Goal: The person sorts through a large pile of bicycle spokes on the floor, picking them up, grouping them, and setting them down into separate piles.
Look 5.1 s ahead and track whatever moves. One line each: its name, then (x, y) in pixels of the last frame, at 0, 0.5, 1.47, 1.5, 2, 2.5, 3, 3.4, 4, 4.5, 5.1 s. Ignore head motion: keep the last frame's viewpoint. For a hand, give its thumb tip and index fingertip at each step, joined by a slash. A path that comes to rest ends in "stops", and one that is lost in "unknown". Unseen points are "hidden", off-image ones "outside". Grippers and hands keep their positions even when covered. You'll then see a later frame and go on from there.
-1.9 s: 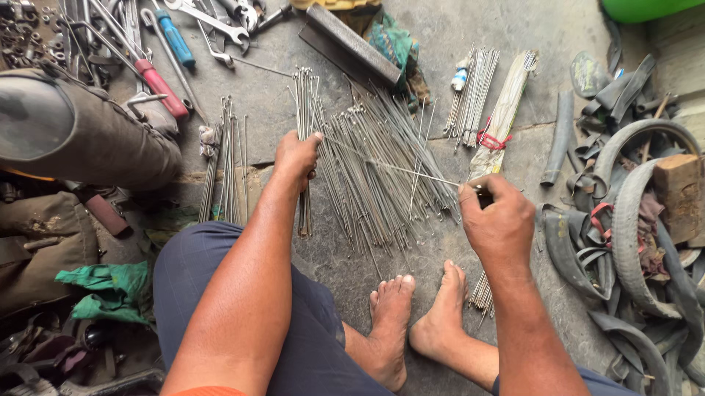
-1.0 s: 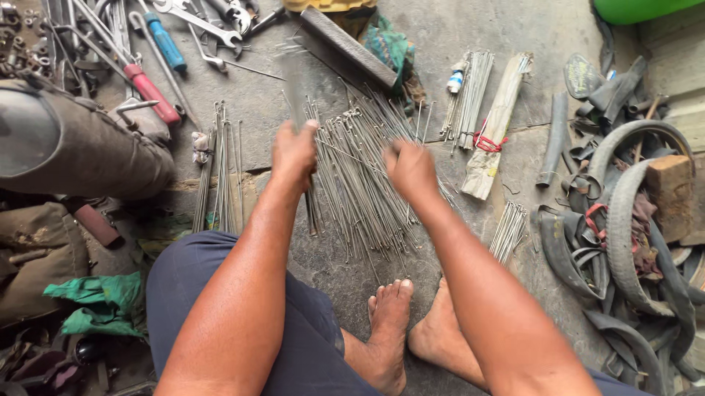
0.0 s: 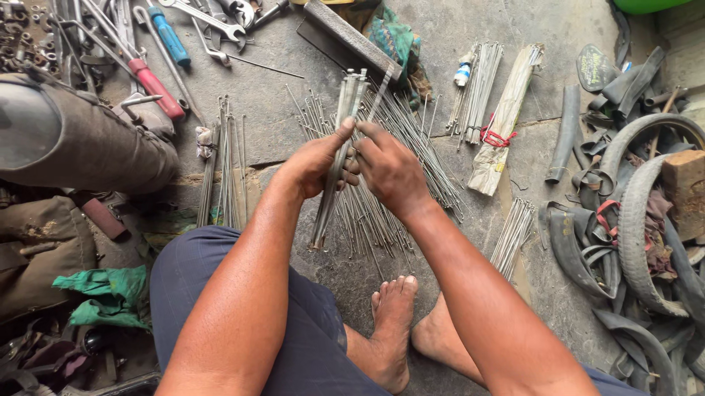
bundle of bicycle spokes: (337, 161) (286, 133) (286, 139) (286, 139) (300, 144) (321, 141) (280, 128) (275, 127) (282, 131) stops
left hand: (347, 122)/(354, 150) (295, 116)/(283, 115) (298, 128)/(294, 125) (299, 128)/(295, 125) (312, 131)/(307, 129) (333, 121)/(332, 135) (292, 116)/(286, 113) (290, 120)/(282, 118) (297, 125)/(287, 123) (298, 130)/(267, 118) (298, 130)/(272, 119)
right hand: (359, 151)/(360, 142) (377, 177)/(381, 154) (370, 175)/(377, 174) (370, 175)/(378, 174) (405, 160)/(407, 145) (341, 205)/(329, 191) (366, 176)/(365, 161) (364, 197)/(368, 171) (415, 178)/(405, 172) (385, 193)/(407, 172) (391, 206)/(406, 175)

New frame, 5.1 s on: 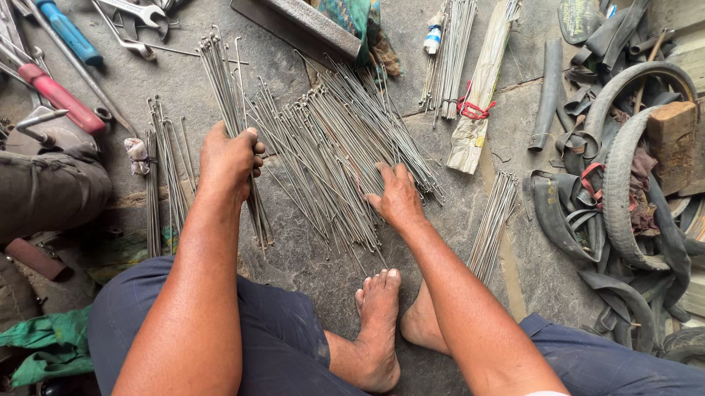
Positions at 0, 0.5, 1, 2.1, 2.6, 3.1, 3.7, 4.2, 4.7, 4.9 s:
handful of silver bicycle spokes: hidden (353, 146) (353, 146) (356, 142) (357, 156) (356, 156) (358, 150) (352, 154) (343, 162) (327, 171)
left hand: (252, 134)/(223, 124) (256, 132)/(246, 125) (256, 134)/(227, 121) (254, 135)/(245, 126) (255, 135)/(251, 130) (257, 138)/(226, 124) (257, 137)/(236, 124) (260, 133)/(254, 133) (262, 130)/(248, 124) (270, 121)/(266, 120)
right hand: (368, 200)/(380, 165) (382, 207)/(390, 182) (377, 205)/(390, 191) (388, 193)/(391, 183) (385, 188)/(381, 195) (381, 192)/(379, 196) (381, 194)/(381, 189) (362, 189)/(363, 186) (362, 184)/(338, 203) (353, 190)/(327, 214)

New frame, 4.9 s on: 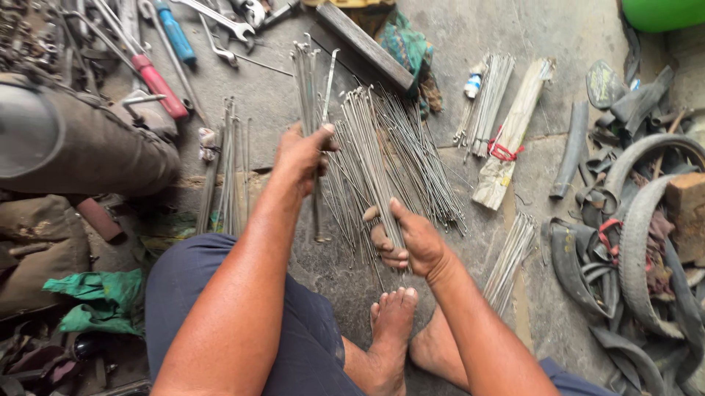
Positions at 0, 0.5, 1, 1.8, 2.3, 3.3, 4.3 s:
bundle of bicycle spokes: (312, 140) (330, 140) (331, 138) (324, 137) stops
handful of silver bicycle spokes: (377, 178) (368, 188) (367, 191) (366, 185) (369, 185) (371, 185) (363, 189)
left hand: (332, 127)/(326, 127) (356, 133)/(349, 122) (356, 134)/(350, 131) (345, 134)/(343, 129) (345, 134)/(341, 121) (344, 135)/(338, 128) (345, 135)/(339, 132)
right hand: (395, 200)/(367, 218) (364, 215)/(351, 220) (377, 212)/(357, 219) (376, 212)/(360, 214) (372, 215)/(367, 212) (374, 216)/(370, 209) (361, 224)/(358, 207)

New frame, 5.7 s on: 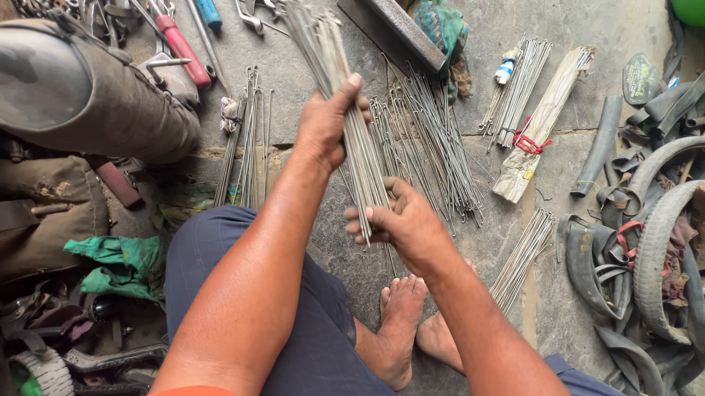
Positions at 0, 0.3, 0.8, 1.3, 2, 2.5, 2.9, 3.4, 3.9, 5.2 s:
bundle of bicycle spokes: (347, 123) (340, 117) (321, 113) (328, 107) (353, 119) (353, 117) (355, 122) (352, 133) (442, 223) (484, 194)
single bicycle spoke: hidden hidden (388, 241) (553, 282) (533, 249) (519, 267) (518, 266) (528, 263) hidden hidden
left hand: (358, 76)/(353, 82) (341, 69)/(337, 76) (318, 59)/(314, 70) (356, 81)/(341, 89) (388, 106)/(361, 94) (386, 103)/(358, 88) (384, 106)/(365, 99) (389, 120)/(363, 98) (462, 238)/(456, 216) (424, 268)/(406, 251)
right hand: (366, 206)/(369, 183) (366, 224)/(380, 190) (417, 288)/(409, 276) (659, 326)/(656, 322) (538, 245)/(530, 238) (532, 256)/(511, 241) (524, 261)/(509, 252) (528, 258)/(529, 257) (537, 218)/(509, 179) (532, 145)/(509, 152)

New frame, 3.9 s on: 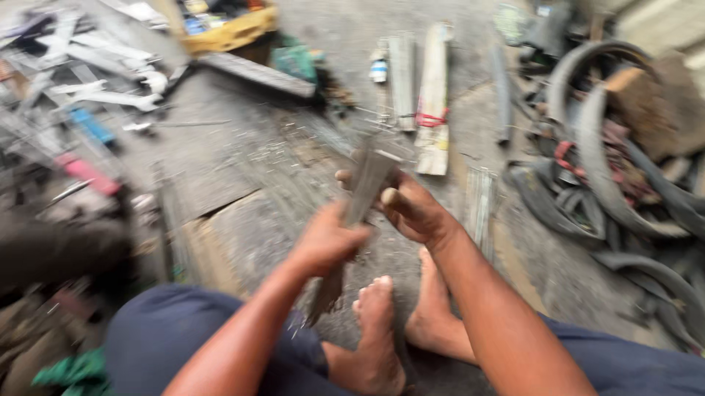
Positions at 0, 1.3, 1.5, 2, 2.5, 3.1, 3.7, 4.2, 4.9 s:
bundle of bicycle spokes: (349, 229) (327, 193) (289, 231) (237, 222) (234, 262) (223, 224) (224, 232) (225, 245) (224, 246)
left hand: (369, 233)/(361, 218) (336, 275)/(315, 268) (341, 309)/(327, 314) (273, 270)/(259, 271) (221, 259)/(224, 244) (257, 258)/(262, 259) (246, 252)/(267, 255) (252, 268)/(268, 263) (261, 274)/(268, 268)
right hand: (389, 189)/(367, 169) (307, 145)/(310, 156) (250, 162)/(250, 158) (175, 262)/(201, 246) (195, 285)/(204, 272) (186, 191)/(203, 206) (184, 205)/(194, 203) (196, 221)/(191, 209) (233, 248)/(206, 206)

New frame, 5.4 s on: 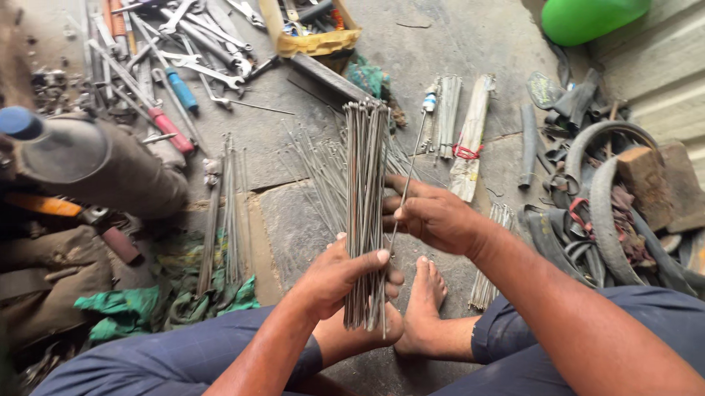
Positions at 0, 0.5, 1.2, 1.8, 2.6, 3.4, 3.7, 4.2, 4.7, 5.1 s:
bundle of bicycle spokes: (366, 215) (380, 223) (370, 221) (359, 212) (369, 220) (343, 234) (330, 228) (329, 224) (335, 225) (337, 228)
left hand: (384, 254)/(390, 239) (388, 251)/(403, 244) (374, 255)/(393, 238) (381, 244)/(384, 239) (372, 256)/(384, 244) (354, 259)/(355, 242) (343, 254)/(341, 235) (337, 246)/(334, 227) (339, 251)/(336, 229) (345, 254)/(342, 236)
right hand: (400, 211)/(372, 179) (398, 197)/(388, 188) (379, 206)/(377, 181) (381, 203)/(375, 178) (373, 196)/(371, 186) (353, 199)/(348, 192) (350, 194)/(346, 188) (355, 193)/(348, 193) (349, 198)/(347, 194) (349, 203)/(349, 192)

